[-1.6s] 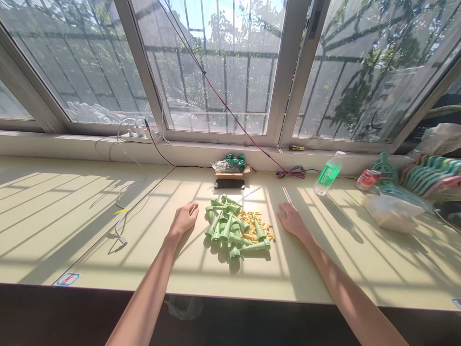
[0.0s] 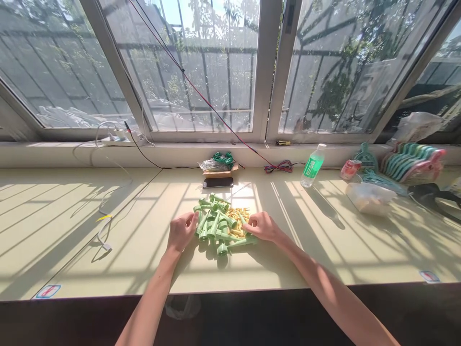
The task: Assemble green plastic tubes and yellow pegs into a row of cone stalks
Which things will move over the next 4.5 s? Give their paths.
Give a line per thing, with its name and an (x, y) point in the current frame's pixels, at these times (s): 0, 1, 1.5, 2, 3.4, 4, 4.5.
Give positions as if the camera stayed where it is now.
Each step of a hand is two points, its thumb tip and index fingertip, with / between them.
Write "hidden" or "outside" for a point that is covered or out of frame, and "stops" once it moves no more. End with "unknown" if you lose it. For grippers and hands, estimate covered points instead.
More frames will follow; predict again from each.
green plastic cone tube: (248, 230) (236, 211) (233, 214) (235, 214) (230, 202) stops
small yellow peg: hidden hidden hidden hidden (244, 214) (241, 205) (240, 204)
left hand: (199, 212)/(198, 224) (231, 203)/(227, 212) (228, 205)/(228, 213) (233, 209)/(234, 208) (234, 208)/(233, 208) (233, 204)/(229, 208) (236, 208)/(231, 211)
right hand: (246, 226)/(253, 232) (233, 207)/(235, 210) (234, 219)/(232, 211) (235, 218)/(236, 213) (246, 216)/(243, 217) (245, 207)/(240, 208) (244, 209)/(238, 206)

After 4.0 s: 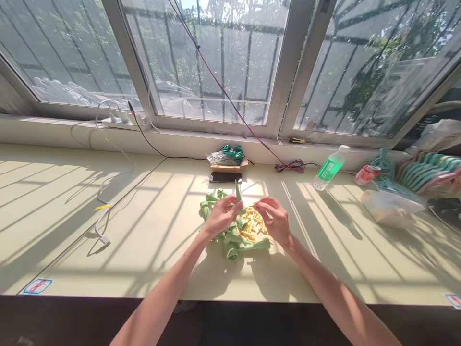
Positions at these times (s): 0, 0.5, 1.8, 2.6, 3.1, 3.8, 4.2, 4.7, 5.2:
green plastic cone tube: (238, 194) (241, 196) (242, 201) (245, 205) (245, 204) (248, 207) (247, 205) (245, 200) (245, 200)
left hand: (247, 203)/(240, 207) (249, 208)/(242, 210) (248, 211)/(241, 212) (247, 212)/(245, 213) (247, 213)/(244, 214) (248, 216)/(250, 213) (247, 214)/(248, 212) (247, 209)/(247, 211) (247, 208)/(247, 212)
right hand: (258, 207)/(252, 207) (258, 209)/(252, 206) (254, 210)/(250, 207) (253, 212)/(252, 220) (255, 212)/(255, 223) (255, 211)/(259, 225) (254, 210)/(255, 223) (251, 213)/(248, 208) (253, 215)/(249, 217)

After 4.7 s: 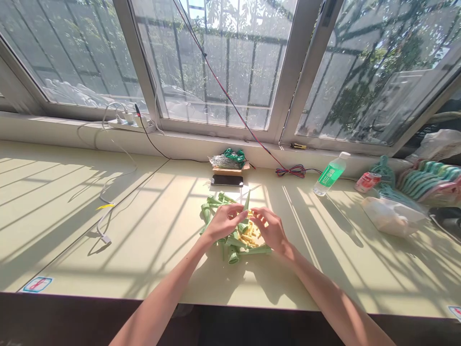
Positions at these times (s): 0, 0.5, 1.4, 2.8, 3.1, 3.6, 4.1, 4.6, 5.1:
green plastic cone tube: (246, 204) (247, 204) (248, 210) (251, 210) (249, 216) (251, 210) (255, 207) (250, 215) (252, 221)
left hand: (249, 213)/(248, 214) (249, 212)/(248, 216) (245, 205)/(240, 222) (244, 204)/(244, 226) (246, 207)/(243, 228) (252, 223)/(253, 220) (249, 212)/(249, 210) (251, 211)/(246, 228) (254, 220)/(247, 223)
right hand: (253, 217)/(250, 212) (254, 218)/(250, 221) (259, 213)/(254, 215) (261, 214)/(256, 217) (258, 216)/(252, 217) (260, 216)/(260, 226) (263, 211)/(260, 218) (259, 216)/(254, 220) (260, 214)/(263, 227)

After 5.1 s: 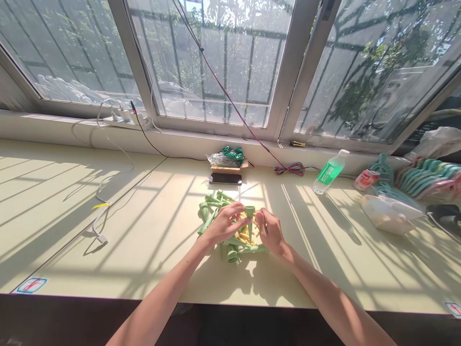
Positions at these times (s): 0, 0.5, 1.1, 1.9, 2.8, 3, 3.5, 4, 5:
green plastic cone tube: (250, 220) (253, 208) (248, 214) (251, 210) (250, 216) (251, 218) (251, 215) (249, 217) (249, 209)
left hand: (252, 219)/(245, 222) (244, 204)/(246, 217) (246, 207)/(243, 227) (252, 222)/(253, 215) (250, 213)/(245, 228) (253, 218)/(247, 226) (252, 222)/(256, 208) (244, 204)/(244, 231) (252, 221)/(254, 213)
right hand: (259, 213)/(262, 226) (263, 210)/(259, 218) (259, 213)/(257, 222) (260, 210)/(263, 224) (261, 214)/(255, 218) (262, 214)/(257, 221) (261, 212)/(261, 225) (260, 214)/(255, 220) (259, 210)/(260, 224)

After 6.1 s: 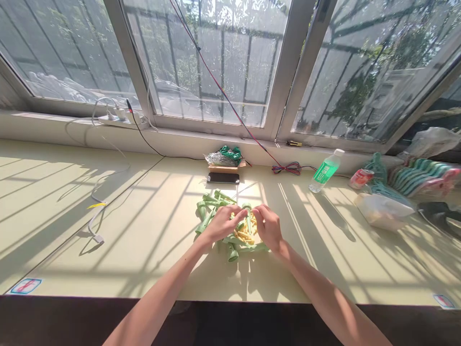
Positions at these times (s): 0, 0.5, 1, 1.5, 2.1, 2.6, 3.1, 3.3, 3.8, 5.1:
green plastic cone tube: (247, 214) (248, 219) (248, 217) (246, 213) (238, 207) (236, 205) (235, 206) (235, 207) (236, 207) (233, 215)
left hand: (248, 211)/(243, 221) (249, 216)/(246, 214) (250, 216)/(248, 211) (248, 215)/(248, 205) (242, 203)/(244, 192) (245, 203)/(241, 195) (245, 204)/(242, 196) (246, 208)/(242, 198) (246, 204)/(242, 197) (238, 212)/(238, 209)
right hand: (256, 210)/(253, 218) (257, 209)/(258, 222) (256, 207)/(257, 222) (254, 208)/(253, 222) (260, 202)/(258, 206) (259, 209)/(248, 206) (256, 210)/(251, 211) (257, 210)/(253, 212) (258, 207)/(255, 209) (255, 204)/(254, 206)

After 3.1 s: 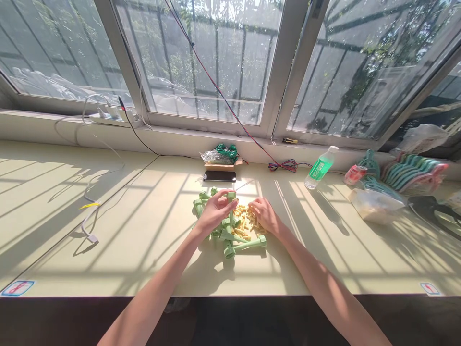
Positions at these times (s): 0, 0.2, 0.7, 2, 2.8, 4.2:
green plastic cone tube: (231, 204) (232, 205) (233, 205) (230, 213) (232, 218) (229, 213)
small yellow peg: hidden hidden (253, 205) (250, 203) (243, 206) (250, 203)
left hand: (241, 201)/(238, 194) (242, 205)/(238, 195) (242, 202)/(238, 195) (235, 210)/(234, 207) (239, 208)/(241, 212) (232, 207)/(230, 208)

